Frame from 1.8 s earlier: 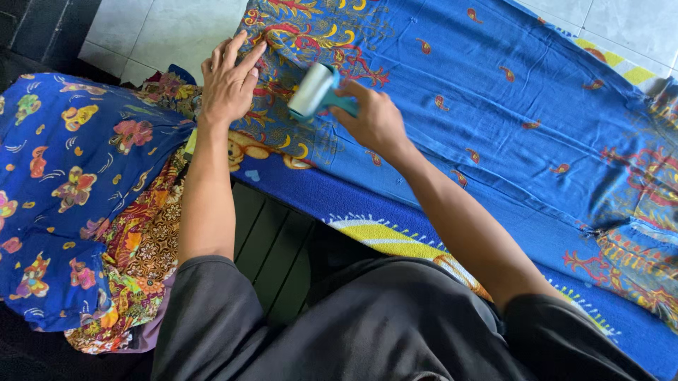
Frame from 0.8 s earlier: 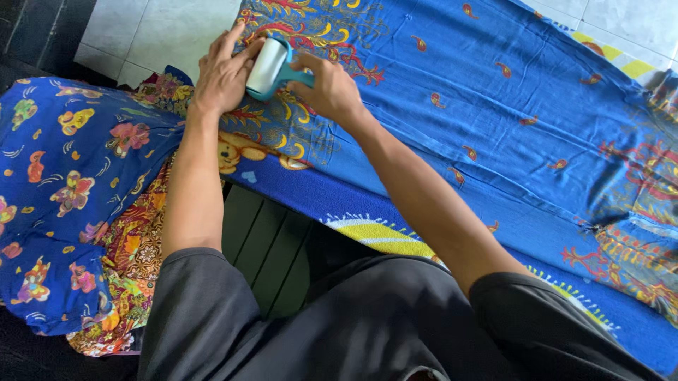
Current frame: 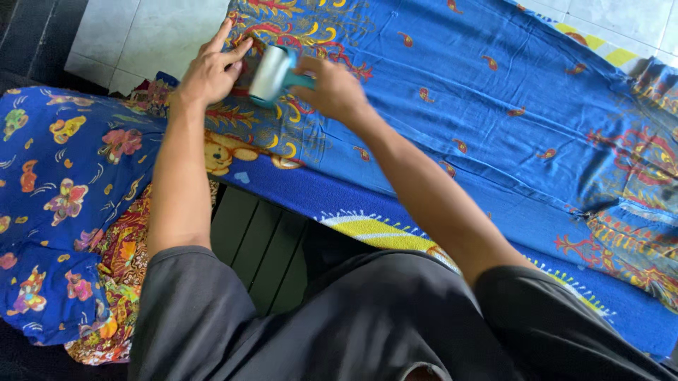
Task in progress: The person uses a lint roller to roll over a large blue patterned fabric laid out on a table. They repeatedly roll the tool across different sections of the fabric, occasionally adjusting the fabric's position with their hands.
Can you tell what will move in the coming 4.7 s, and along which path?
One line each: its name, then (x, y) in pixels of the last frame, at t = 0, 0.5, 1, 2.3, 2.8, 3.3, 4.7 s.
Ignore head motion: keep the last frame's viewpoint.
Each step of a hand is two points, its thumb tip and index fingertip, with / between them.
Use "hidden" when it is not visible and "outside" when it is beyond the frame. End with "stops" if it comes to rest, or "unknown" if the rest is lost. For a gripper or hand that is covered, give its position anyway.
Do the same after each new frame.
teal lint roller with white roll: (279, 77) (357, 120) (304, 92) (389, 152) (339, 112) (415, 156) (420, 161)
left hand: (241, 64)/(252, 43) (237, 61)/(254, 43) (236, 65)/(253, 39) (318, 73)/(310, 67) (283, 92)/(280, 60) (281, 93)/(276, 56) (275, 88)/(273, 55)
right hand: (295, 94)/(298, 70) (378, 141)/(382, 118) (315, 109)/(322, 87) (406, 177)/(412, 155) (353, 130)/(359, 109) (433, 183)/(438, 159) (439, 188)/(445, 165)

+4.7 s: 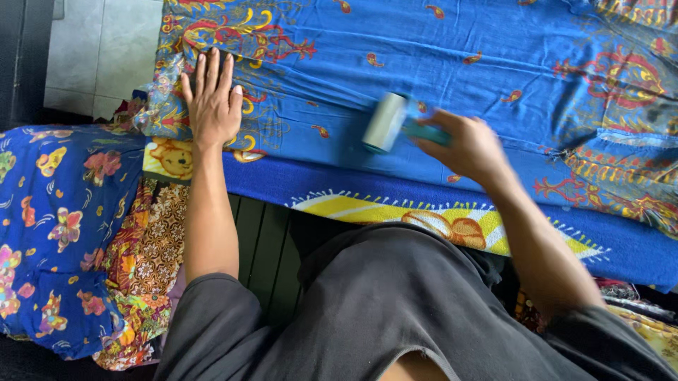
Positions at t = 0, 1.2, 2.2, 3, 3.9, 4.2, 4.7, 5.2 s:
teal lint roller with white roll: (394, 124) (361, 112) (426, 131) (400, 130) (281, 108) (414, 137) (310, 119) (340, 130)
right hand: (418, 146)/(421, 121) (386, 129)/(388, 106) (452, 151)/(454, 125) (430, 148)/(432, 121) (303, 122)/(299, 102) (440, 157)/(439, 132) (331, 133)/(329, 109) (363, 147)/(361, 122)

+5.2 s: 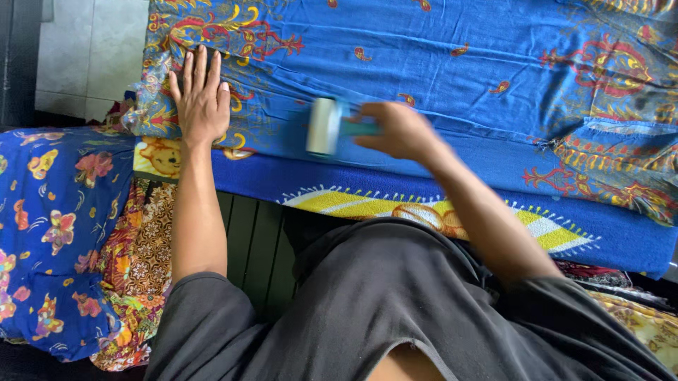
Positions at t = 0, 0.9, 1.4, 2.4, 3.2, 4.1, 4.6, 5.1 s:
teal lint roller with white roll: (333, 127) (249, 124) (412, 154) (377, 145) (271, 125) (278, 110) (390, 135) (335, 111)
left hand: (225, 84)/(215, 52) (225, 87)/(215, 55) (225, 85)/(216, 53) (234, 82)/(221, 56) (229, 86)/(216, 60) (240, 87)/(217, 54) stops
right hand: (356, 144)/(353, 119) (265, 139)/(263, 116) (436, 173)/(435, 147) (402, 165)/(400, 139) (289, 140)/(286, 118) (295, 126)/(295, 101) (419, 158)/(419, 139) (356, 133)/(360, 108)

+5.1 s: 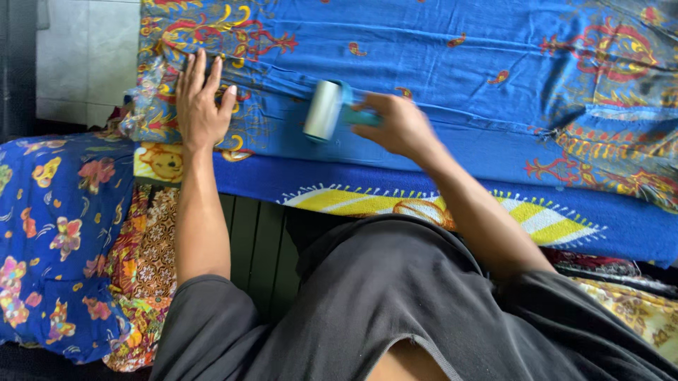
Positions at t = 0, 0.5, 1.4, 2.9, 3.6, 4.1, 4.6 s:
teal lint roller with white roll: (333, 111) (302, 101) (248, 74) (338, 97) (302, 86) (328, 96) (369, 107)
right hand: (355, 132)/(357, 107) (323, 117)/(324, 93) (268, 88)/(269, 62) (361, 117)/(364, 93) (321, 102)/(323, 76) (352, 114)/(353, 91) (391, 125)/(394, 101)

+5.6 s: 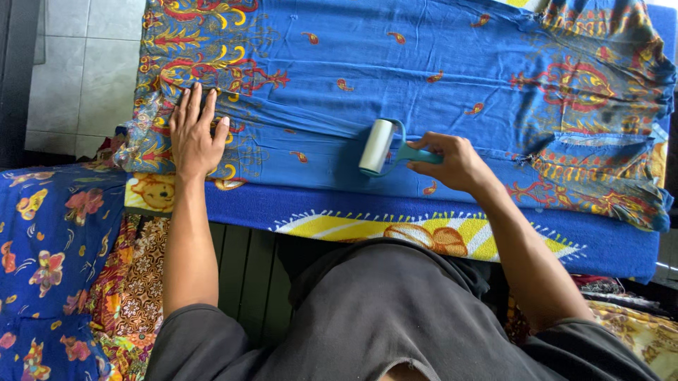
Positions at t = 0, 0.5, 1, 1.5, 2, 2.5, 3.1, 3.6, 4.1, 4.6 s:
teal lint roller with white roll: (387, 148) (260, 119) (363, 144) (267, 121) (354, 140) (289, 125) (357, 135) (314, 132) (325, 137) (340, 156)
right hand: (411, 168)/(414, 147) (278, 132)/(280, 110) (386, 163)/(387, 141) (286, 137)/(288, 114) (377, 157)/(379, 137) (310, 140)/(310, 117) (382, 153)/(383, 133) (339, 145)/(338, 122) (356, 152)/(353, 131) (369, 168)/(365, 143)

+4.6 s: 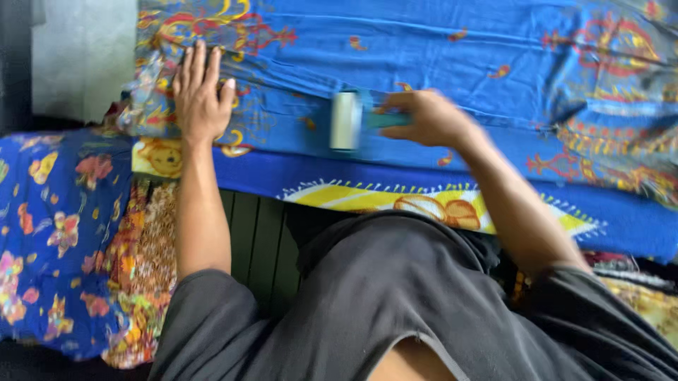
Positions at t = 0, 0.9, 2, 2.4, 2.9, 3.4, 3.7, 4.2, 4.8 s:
teal lint roller with white roll: (354, 121) (409, 139) (504, 143) (418, 120) (413, 118) (584, 149) (494, 129) (477, 127) (473, 125)
left hand: (231, 77)/(213, 44) (233, 74)/(218, 40) (297, 78)/(276, 38) (384, 124)/(392, 91) stops
right hand: (384, 133)/(381, 106) (435, 159)/(434, 133) (534, 168)/(531, 138) (443, 140)/(435, 112) (427, 118)/(422, 113) (619, 149)/(622, 145) (512, 126)/(520, 125) (494, 122)/(497, 124) (487, 119)/(492, 118)

